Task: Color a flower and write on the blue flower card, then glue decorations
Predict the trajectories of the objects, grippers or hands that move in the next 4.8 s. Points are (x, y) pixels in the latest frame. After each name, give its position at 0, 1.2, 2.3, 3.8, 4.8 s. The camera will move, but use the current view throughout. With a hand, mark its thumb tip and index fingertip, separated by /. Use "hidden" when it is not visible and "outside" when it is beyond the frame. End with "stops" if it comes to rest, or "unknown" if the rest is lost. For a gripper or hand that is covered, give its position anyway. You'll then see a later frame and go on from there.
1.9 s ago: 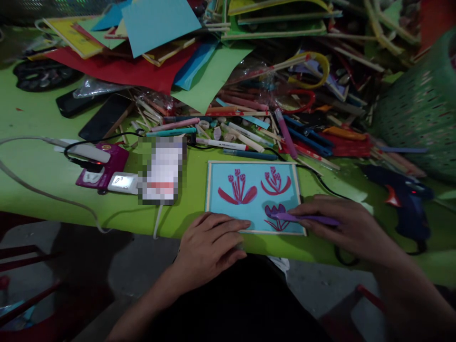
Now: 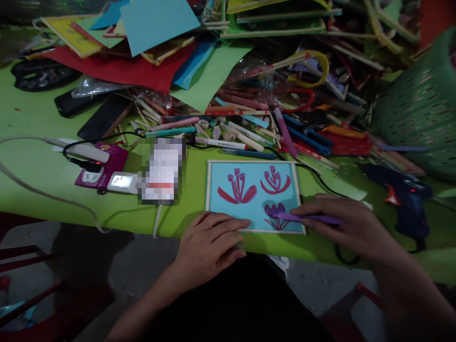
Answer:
purple marker: (306, 218) (326, 206) (326, 225) (324, 225) (322, 222)
right hand: (302, 219)/(291, 214) (323, 208)/(314, 199) (314, 224)/(316, 222) (313, 224)/(314, 223) (312, 220)/(315, 222)

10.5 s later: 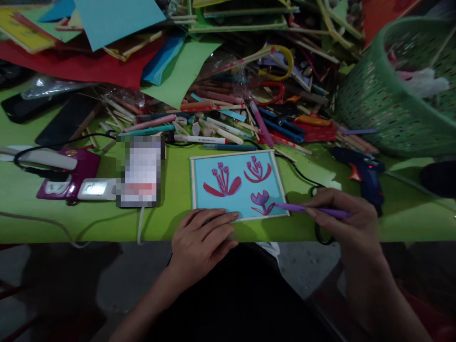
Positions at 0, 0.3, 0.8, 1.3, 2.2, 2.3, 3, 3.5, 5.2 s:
purple marker: (311, 210) (312, 213) (312, 211) (313, 210) (305, 216) (304, 216) (295, 213) stops
right hand: (302, 208)/(307, 211) (303, 211)/(308, 212) (304, 210)/(309, 211) (304, 209)/(308, 211) (297, 217)/(300, 217) (297, 216)/(299, 216) (290, 214)/(290, 214) (285, 213)/(285, 212) (286, 213)/(287, 213)

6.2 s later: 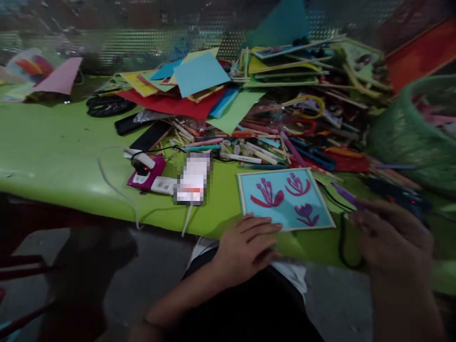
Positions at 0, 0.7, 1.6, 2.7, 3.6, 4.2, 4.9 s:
purple marker: (349, 199) (395, 211) (405, 210) (384, 186) (362, 196) (384, 200) (305, 210)
blue flower card with stick frame: (284, 199) (285, 203) (295, 200) (285, 188) stops
left hand: (281, 255)/(279, 246) (254, 223)/(252, 217) (258, 239)/(260, 234) (253, 258)/(260, 252) (252, 255)/(258, 248) (261, 272)/(264, 262) (260, 263)/(266, 259)
right hand: (360, 210)/(363, 203) (400, 208)/(404, 211) (404, 206)/(402, 204) (411, 190)/(395, 186) (340, 190)/(342, 181) (377, 187)/(374, 178) (292, 207)/(286, 203)

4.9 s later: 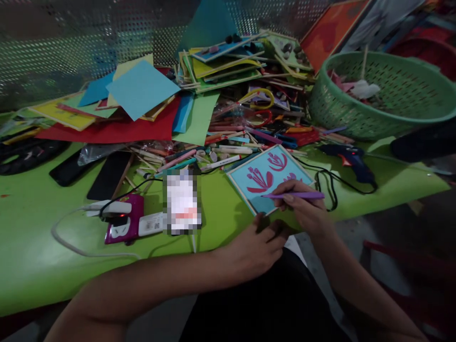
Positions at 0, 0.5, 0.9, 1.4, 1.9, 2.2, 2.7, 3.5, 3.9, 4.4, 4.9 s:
purple marker: (294, 195) (282, 214) (287, 210) (286, 204) stops
right hand: (283, 196)/(276, 194) (272, 217)/(267, 214) (276, 211)/(271, 210) (276, 206)/(271, 203) (277, 204)/(272, 203) (276, 203)/(272, 202) (275, 202)/(271, 200) (273, 201)/(277, 201) (273, 201)/(277, 203) (272, 201)/(276, 202) (273, 202)/(272, 201)

